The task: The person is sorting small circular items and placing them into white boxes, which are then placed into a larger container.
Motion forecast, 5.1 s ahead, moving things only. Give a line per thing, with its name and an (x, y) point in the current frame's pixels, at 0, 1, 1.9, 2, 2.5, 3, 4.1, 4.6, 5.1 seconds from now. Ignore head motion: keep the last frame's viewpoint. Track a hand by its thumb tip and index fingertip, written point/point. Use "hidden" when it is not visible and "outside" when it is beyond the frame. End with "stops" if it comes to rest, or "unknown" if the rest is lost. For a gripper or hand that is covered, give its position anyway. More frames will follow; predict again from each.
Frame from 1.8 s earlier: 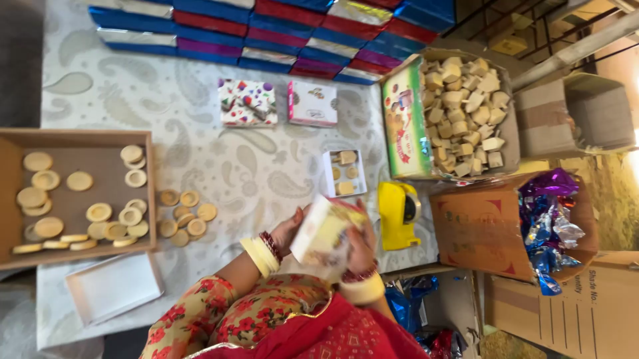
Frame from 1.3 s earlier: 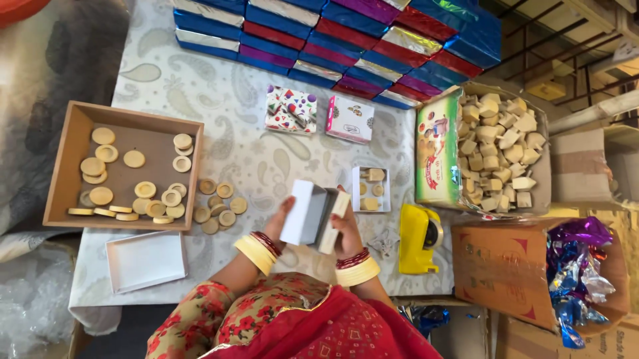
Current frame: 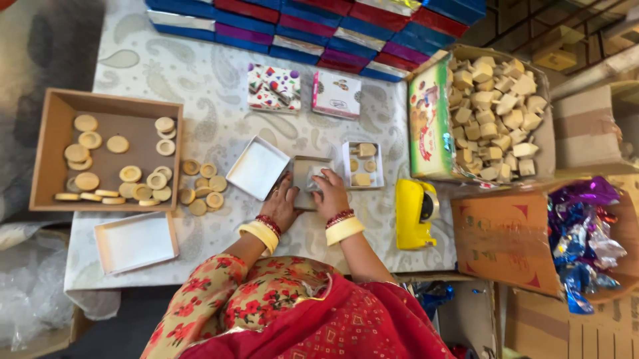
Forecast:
cream printed box lid: (310, 179) (312, 174) (311, 174) (314, 170) (316, 172) (314, 171) (326, 169) (316, 163) (312, 170)
small white wiping cloth: (315, 182) (323, 170) (309, 163) (301, 174) (303, 160) (333, 166) (309, 189) hidden hidden
left hand: (300, 212)/(295, 186) (298, 204)/(290, 184) (297, 205)/(291, 188) (298, 206)/(291, 188) (298, 204)/(298, 191) (299, 202)/(295, 187) (312, 203)/(309, 182) (297, 200)/(294, 169) (296, 198)/(298, 174)
right hand: (315, 190)/(315, 174) (324, 184)/(320, 174) (310, 171)/(315, 152) (303, 179)/(303, 164) (307, 163)/(309, 150) (322, 179)/(319, 170) (312, 179)/(315, 176) (313, 178)/(302, 168) (312, 197)/(311, 198)

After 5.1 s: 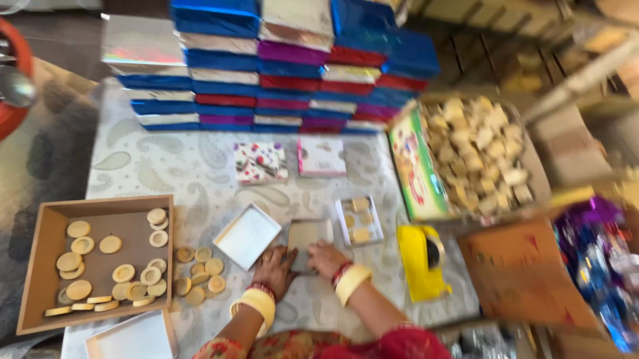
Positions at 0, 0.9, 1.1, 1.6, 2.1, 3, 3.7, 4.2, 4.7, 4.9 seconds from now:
cream printed box lid: (310, 240) (313, 230) (312, 234) (314, 235) (317, 234) (318, 231) (321, 230) (322, 231) (323, 234) (321, 236)
small white wiping cloth: hidden (346, 244) (324, 215) (313, 236) (299, 250) hidden hidden hidden hidden hidden
left hand: (298, 272)/(295, 247) (309, 244)/(279, 218) (308, 264)/(282, 219) (306, 262)/(286, 217) (308, 264)/(287, 218) (308, 260)/(290, 216) (306, 259)/(289, 215) (307, 262)/(290, 216) stops
right hand: (314, 267)/(313, 268) (351, 243)/(352, 235) (327, 231)/(322, 216) (316, 252)/(320, 227) (306, 264)/(307, 259) (317, 235)/(313, 217) (304, 250)/(294, 228) (309, 245)/(299, 223) (309, 236)/(303, 216) (309, 263)/(296, 242)

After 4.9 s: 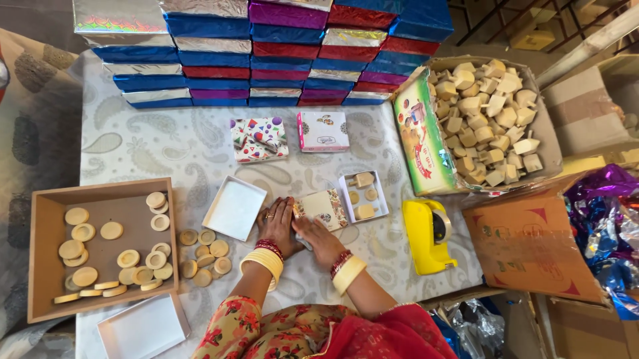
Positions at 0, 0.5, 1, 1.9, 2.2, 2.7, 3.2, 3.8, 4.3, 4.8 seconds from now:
cream printed box lid: (321, 212) (317, 215) (313, 214) (309, 222) (311, 222) (309, 220) (304, 227) stops
small white wiping cloth: hidden (338, 234) (322, 229) (330, 241) (335, 256) (331, 220) (314, 206) (325, 223) (320, 204) (336, 252)
left hand: (307, 243)/(288, 197) (309, 243)/(288, 198) (307, 243)/(296, 206) (310, 247)/(300, 222) (310, 245)/(300, 219) (294, 235)/(292, 214) (312, 259)/(301, 219) (313, 258)/(299, 226) stops
right hand: (310, 239)/(296, 219) (347, 237)/(339, 223) (334, 234)/(328, 231) (331, 248)/(337, 238) (342, 263)/(342, 255) (325, 221)/(331, 209) (315, 210)/(315, 196) (328, 224)/(322, 213) (325, 206)/(316, 197) (339, 256)/(336, 246)

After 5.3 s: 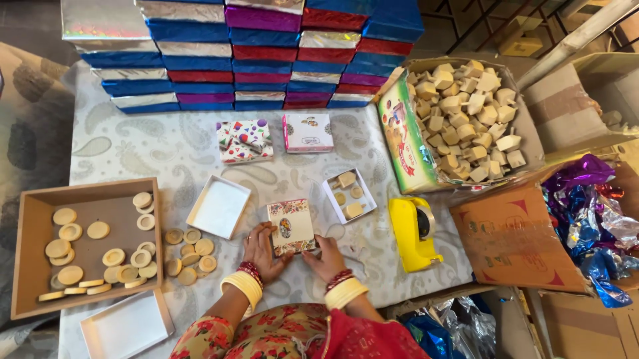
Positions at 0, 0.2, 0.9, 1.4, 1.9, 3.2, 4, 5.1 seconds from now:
cream printed box lid: (292, 226) (292, 224) (353, 195) (354, 194) (346, 189) (356, 136) stops
empty white box tray: (219, 207) (219, 207) (219, 207) (219, 207) (219, 207) (219, 207) (308, 215) (316, 218)
small white wiping cloth: (348, 251) (348, 251) (348, 251) (348, 251) (348, 251) (351, 258) (339, 264) (298, 230)
left hand: (291, 254)/(272, 225) (290, 257)/(273, 227) (288, 255)/(279, 230) (287, 256)/(281, 231) (288, 256)/(283, 233) (288, 252)/(285, 231) (299, 242)/(307, 231) (299, 246)/(286, 198)
right hand: (305, 255)/(313, 236) (305, 242)/(314, 234) (375, 199)/(377, 193) (378, 199)/(384, 192) (343, 213)/(349, 181) (354, 257)/(353, 231) (349, 269)/(344, 257) (301, 232)/(295, 225)

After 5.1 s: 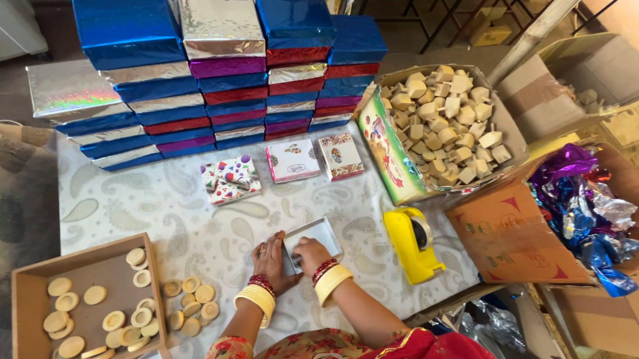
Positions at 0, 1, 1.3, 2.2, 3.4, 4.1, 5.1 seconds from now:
empty white box tray: (312, 245) (307, 243) (310, 247) (308, 244) (314, 241) (320, 254) (323, 287)
small white wiping cloth: (297, 259) hidden hidden (316, 232) (338, 233) (327, 251) (329, 254)
left hand: (301, 275)/(280, 230) (300, 276)/(279, 232) (300, 277)/(282, 232) (288, 247)/(298, 260) (295, 255)/(298, 262) (304, 280)/(304, 270) (322, 318)/(326, 256)
right hand: (301, 259)/(295, 253) (315, 253)/(315, 246) (308, 262)/(305, 252) (317, 235)/(317, 227) (340, 233)/(341, 227) (328, 255)/(324, 247) (330, 258)/(327, 251)

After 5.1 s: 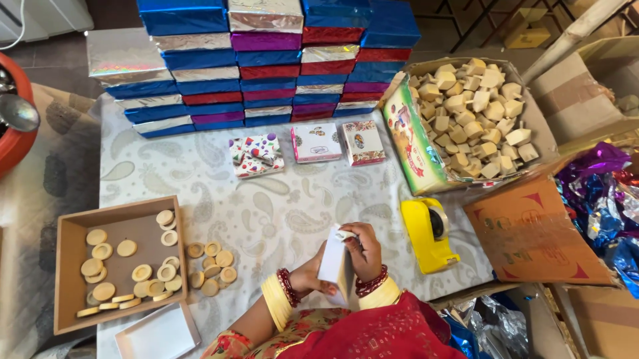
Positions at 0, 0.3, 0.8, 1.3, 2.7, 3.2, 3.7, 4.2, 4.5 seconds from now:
empty white box tray: (336, 263) (321, 235) (290, 222) (283, 206) (273, 208) (273, 208) (265, 201) stops
small white wiping cloth: (344, 235) (356, 221) (314, 251) (330, 258) (344, 246) stops
wooden spinning top: hidden hidden hidden hidden hidden hidden (475, 96) (451, 114) (449, 125)
left hand: (333, 292)/(341, 236) (294, 240)/(317, 219) (280, 228)/(289, 216) (298, 220)/(295, 208) (236, 263)/(243, 260) (321, 240)/(306, 214) (285, 220)/(258, 210) (288, 228)/(258, 221) (288, 227)/(258, 220)
right hand: (346, 237)/(344, 230) (356, 227)/(354, 214) (319, 258)/(317, 246) (337, 254)/(330, 248) unknown

